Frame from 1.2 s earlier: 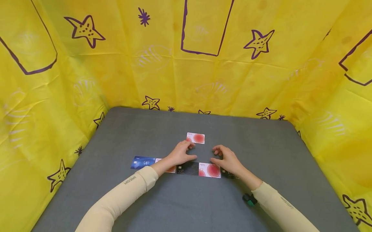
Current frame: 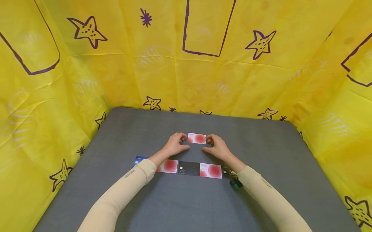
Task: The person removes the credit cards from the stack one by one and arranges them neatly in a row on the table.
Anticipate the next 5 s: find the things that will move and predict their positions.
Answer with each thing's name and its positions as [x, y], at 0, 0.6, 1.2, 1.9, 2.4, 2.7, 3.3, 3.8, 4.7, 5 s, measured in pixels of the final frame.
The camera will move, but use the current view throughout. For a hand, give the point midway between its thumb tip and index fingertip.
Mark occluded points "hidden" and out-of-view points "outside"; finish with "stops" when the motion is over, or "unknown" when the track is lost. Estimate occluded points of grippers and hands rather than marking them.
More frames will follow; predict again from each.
white and red credit card: [196, 139] [197, 138] [197, 139] [197, 139] [196, 138] [196, 139] [196, 139] [197, 141] [200, 146] [202, 150]
left hand: [186, 143] [187, 139] [188, 139] [188, 138] [188, 138] [188, 138] [187, 140] [187, 141] [190, 147] [191, 150]
right hand: [203, 145] [203, 141] [203, 141] [203, 141] [203, 140] [202, 140] [202, 141] [203, 143] [207, 148] [209, 152]

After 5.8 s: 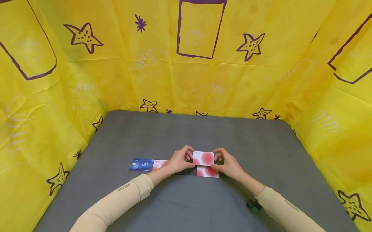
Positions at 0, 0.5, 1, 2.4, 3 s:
white and red credit card: [203, 158] [207, 164] [214, 169] [245, 171] [250, 172]
left hand: [192, 160] [196, 165] [202, 170] [234, 173] [240, 174]
right hand: [211, 161] [215, 166] [221, 172] [252, 174] [258, 174]

